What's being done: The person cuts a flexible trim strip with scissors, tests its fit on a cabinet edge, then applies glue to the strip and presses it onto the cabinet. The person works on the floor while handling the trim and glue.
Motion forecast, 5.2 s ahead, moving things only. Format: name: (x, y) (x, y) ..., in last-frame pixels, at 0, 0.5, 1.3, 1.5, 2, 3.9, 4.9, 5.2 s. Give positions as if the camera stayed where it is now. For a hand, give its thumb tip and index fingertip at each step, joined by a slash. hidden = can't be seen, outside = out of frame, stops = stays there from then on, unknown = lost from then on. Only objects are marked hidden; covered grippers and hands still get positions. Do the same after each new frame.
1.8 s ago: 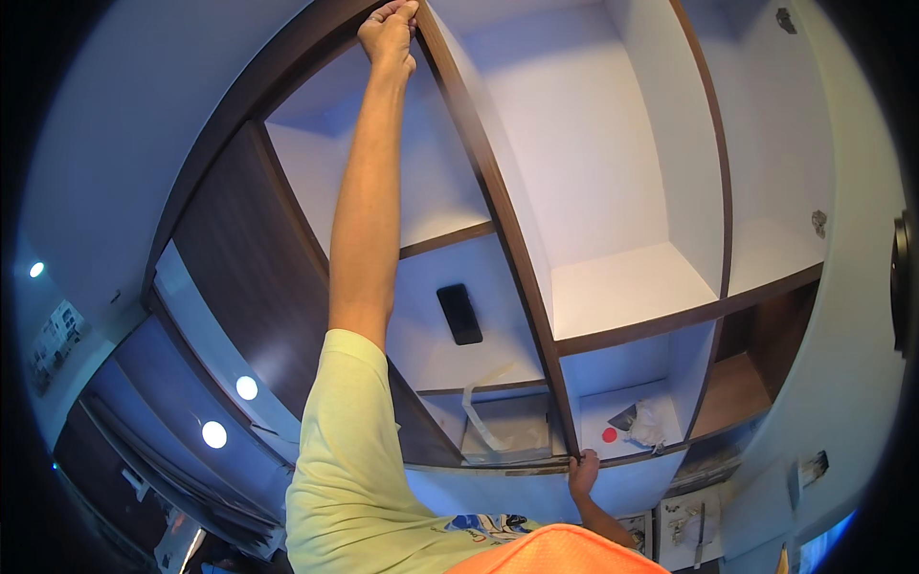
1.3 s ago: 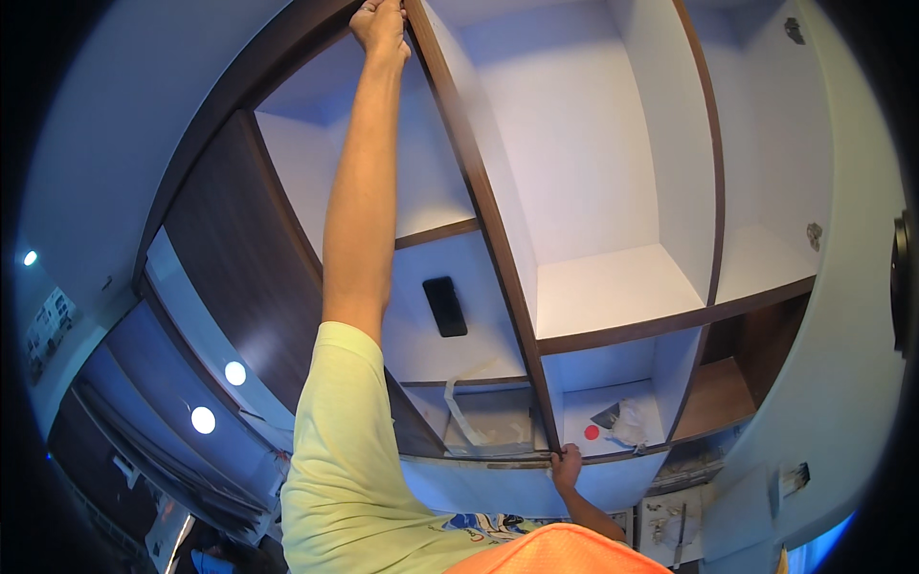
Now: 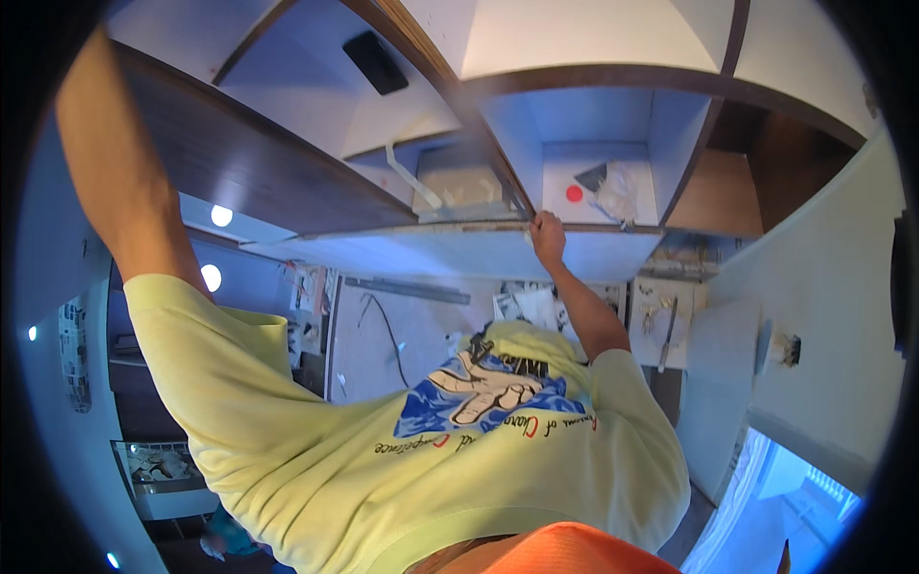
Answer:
long brown trim strip: (452, 93) (381, 377) (430, 300) (413, 296) (428, 323) (331, 447) (305, 430) (298, 437)
right hand: (532, 224)/(539, 223) (569, 297)/(574, 295) (454, 295)/(461, 289) (429, 293)/(444, 296) (468, 317)/(476, 325) (276, 389)/(274, 380) (231, 347)/(232, 339) (263, 412)/(263, 402)

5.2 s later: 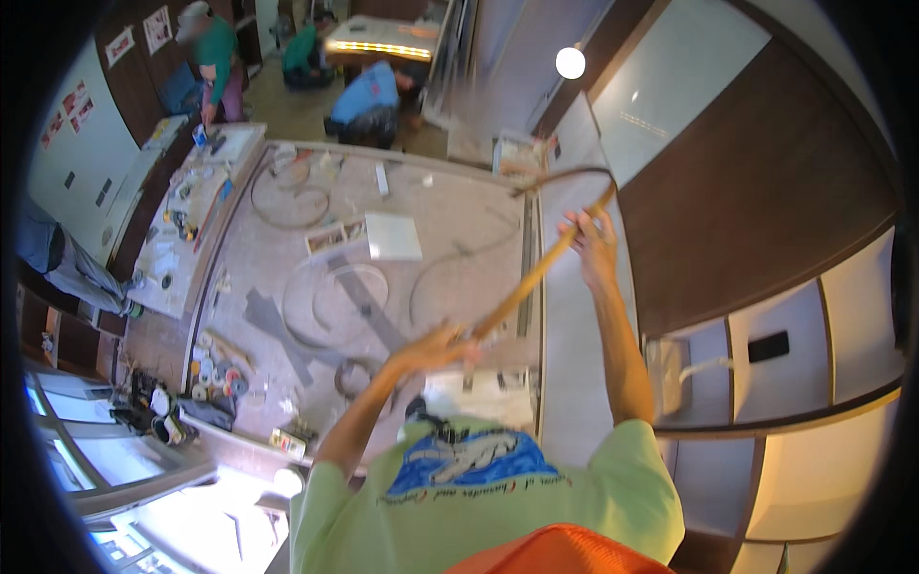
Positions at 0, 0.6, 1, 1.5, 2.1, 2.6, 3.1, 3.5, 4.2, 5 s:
long brown trim strip: (553, 255) (558, 315) (576, 308) (520, 329) (525, 358) (555, 373) (555, 414) (620, 423) (610, 410) (601, 393)
crumpled white rag: (653, 488) (653, 488) (653, 488) (653, 488) (653, 488) (658, 485) (648, 492) (646, 472) (616, 434) (582, 418)
left hand: (474, 347)/(475, 340) (521, 357)/(527, 369) (520, 365)/(529, 375) (441, 379)/(444, 389) (508, 358)/(510, 363) (513, 409)/(522, 399) (545, 443)/(545, 429) (609, 447)/(608, 443) (596, 426)/(592, 428) (553, 420)/(553, 423)
right hand: (585, 215)/(585, 210) (587, 279)/(583, 275) (631, 234)/(629, 227) (611, 300)/(599, 295) (524, 512)/(515, 513) (647, 486)/(650, 500) (654, 485)/(659, 490) (648, 467)/(637, 452) (617, 423)/(604, 411) (576, 412)/(563, 411)

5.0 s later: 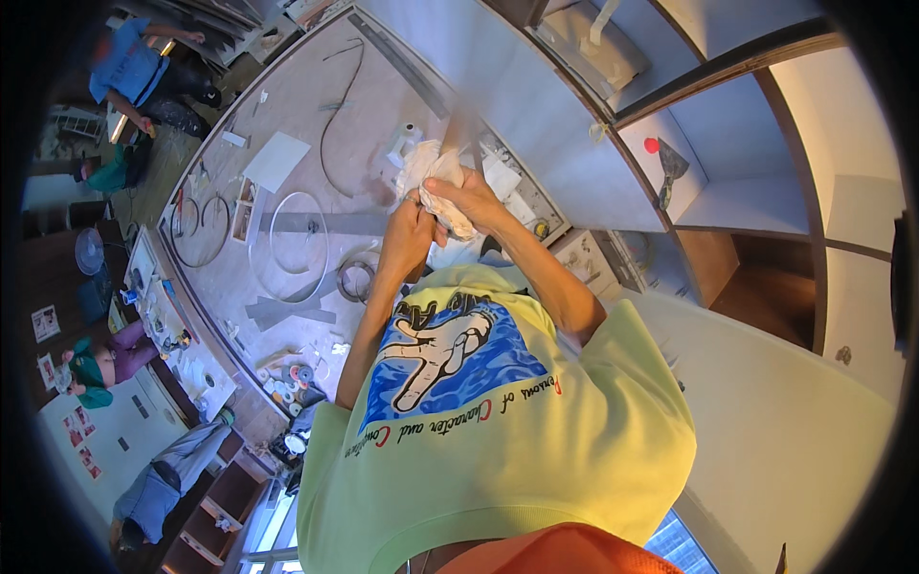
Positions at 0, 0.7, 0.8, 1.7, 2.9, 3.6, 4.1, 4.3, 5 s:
long brown trim strip: (457, 132) (431, 135) (436, 137) (314, 180) (292, 217) (370, 198) (364, 145) (348, 98) (424, 152)
crumpled white rag: (435, 184) (444, 111) (456, 72) hidden (361, 298) (367, 222) (342, 230) (330, 176) (466, 8)
left hand: (428, 204)/(436, 205) (415, 217)/(425, 225) (412, 234)/(423, 242) (354, 379)/(364, 379) (340, 263)/(333, 240) (363, 233)/(379, 241) (354, 236)/(371, 239) (351, 239)/(366, 242) (387, 264)/(403, 273)
right hand: (430, 181)/(424, 188) (446, 95)/(433, 82) (459, 62)/(445, 46) unknown

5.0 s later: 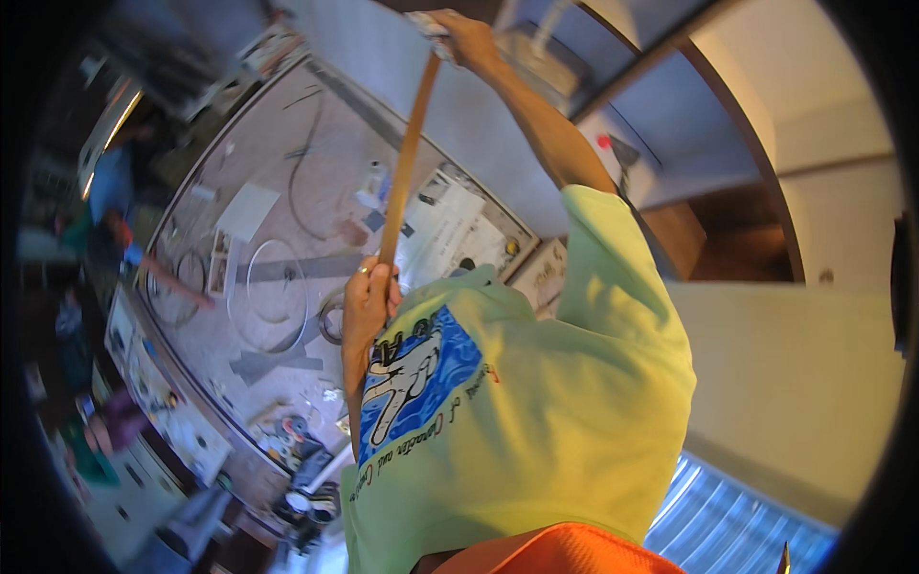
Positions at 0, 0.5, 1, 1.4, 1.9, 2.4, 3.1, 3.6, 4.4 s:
long brown trim strip: (406, 158) (323, 283) (351, 241) (345, 280) (296, 270) (281, 251) (220, 156) (209, 114) (181, 133)
crumpled white rag: (431, 32) (540, 148) hidden hidden hidden hidden hidden hidden hidden
left hand: (382, 264)/(397, 273) (316, 295)/(329, 301) (359, 285)/(359, 287) (352, 305)/(341, 299) (319, 332)/(320, 327) (306, 315)/(306, 309) (210, 167)/(224, 173) (180, 148)/(193, 155) (170, 152)/(182, 156)
right hand: (436, 39)/(427, 18) (536, 140)/(537, 129) (455, 205)/(449, 180) (336, 233)/(335, 237) (281, 208)/(291, 223) (275, 201)/(281, 214) (227, 154)/(212, 154) (249, 60)/(241, 59) (257, 56)/(255, 57)

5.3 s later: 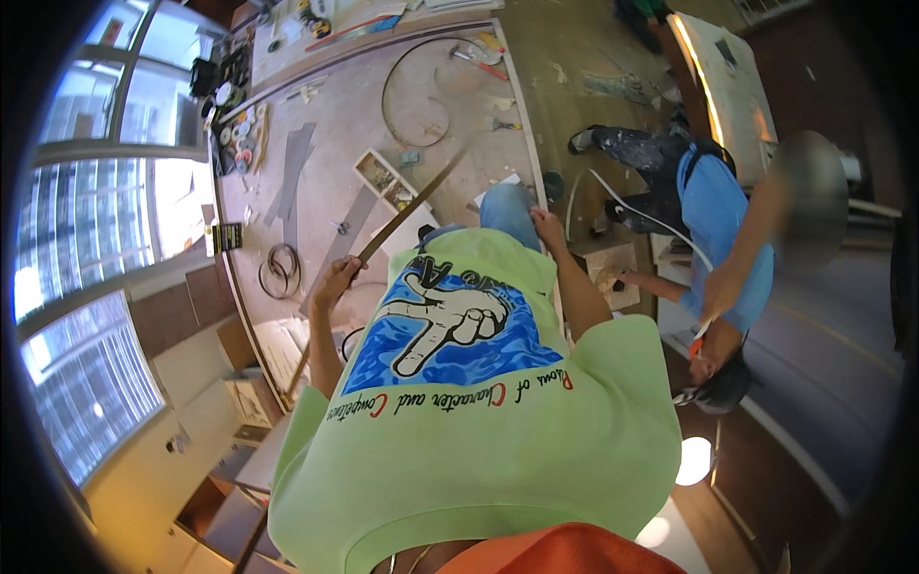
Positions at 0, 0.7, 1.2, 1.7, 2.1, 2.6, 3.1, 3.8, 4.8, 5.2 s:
long brown trim strip: (385, 232) (383, 142) (365, 90) (393, 147) (409, 177) (439, 169) (431, 177) (416, 347) (340, 421) (282, 424)
yellow glue bottle with red cap: (488, 43) (488, 43) (488, 43) (488, 43) (488, 43) (488, 43) (444, 66) (431, 257) (338, 304) (273, 312)
left hand: (359, 259)/(366, 270) (369, 174)/(379, 183) (351, 112)/(359, 125) (384, 157)/(393, 167) (405, 179)/(415, 185) (434, 177)/(447, 180) (439, 198)/(453, 201) (448, 367)/(456, 362) (364, 438)/(372, 431) (297, 440)/(305, 436)
right hand: (532, 212)/(532, 210) (549, 223)/(542, 224) (526, 145)/(526, 153) (511, 91)/(514, 93) (520, 62)/(526, 52) (522, 51)/(524, 54) (461, 62)/(456, 76) (430, 242)/(436, 254) (330, 286)/(337, 296) (265, 298)/(274, 306)

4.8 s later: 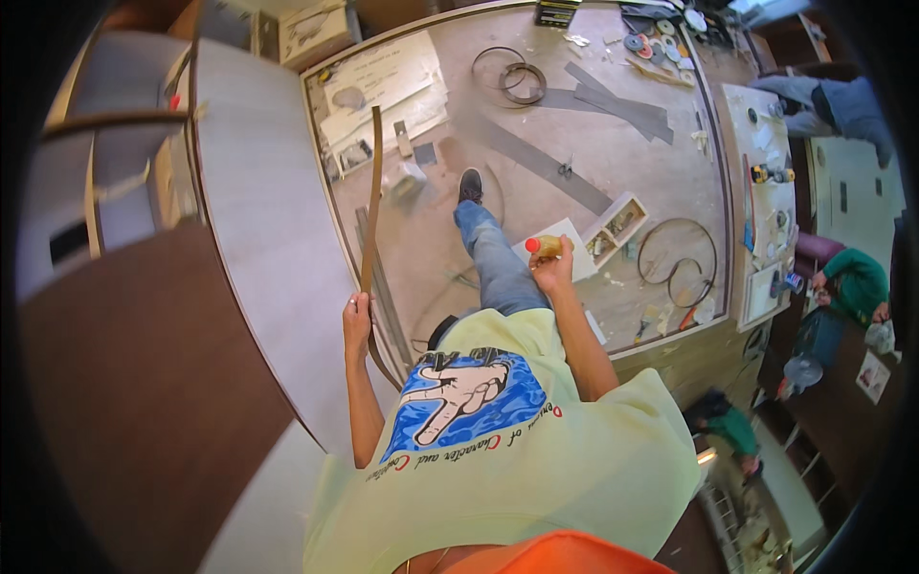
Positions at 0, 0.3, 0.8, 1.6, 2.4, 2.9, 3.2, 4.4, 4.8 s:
long brown trim strip: (370, 244) (337, 141) (366, 45) outside outside (503, 20) (522, 25) (534, 7) (533, 6)
yellow glue bottle with red cap: (544, 247) (532, 139) (547, 108) (512, 42) (509, 72) (524, 108) (531, 121) stops
thin dark loop of edge banding: (501, 75) (501, 75) (501, 75) (501, 75) (501, 75) (501, 75) (501, 75) (525, 80) (533, 114)
left hand: (363, 292)/(373, 298) (321, 181)/(330, 193) (327, 74)/(330, 88) outside outside (489, 11)/(485, 14) (513, 15)/(508, 18) (528, 3)/(525, 8) (527, 2)/(525, 8)
right hand: (564, 233)/(546, 236) (553, 135)/(535, 140) (569, 119)/(550, 118) (530, 85)/(515, 78) (518, 101)/(503, 102) (516, 120)/(514, 135) (520, 134)/(523, 146) (550, 99)/(556, 101) (514, 125)/(520, 128)

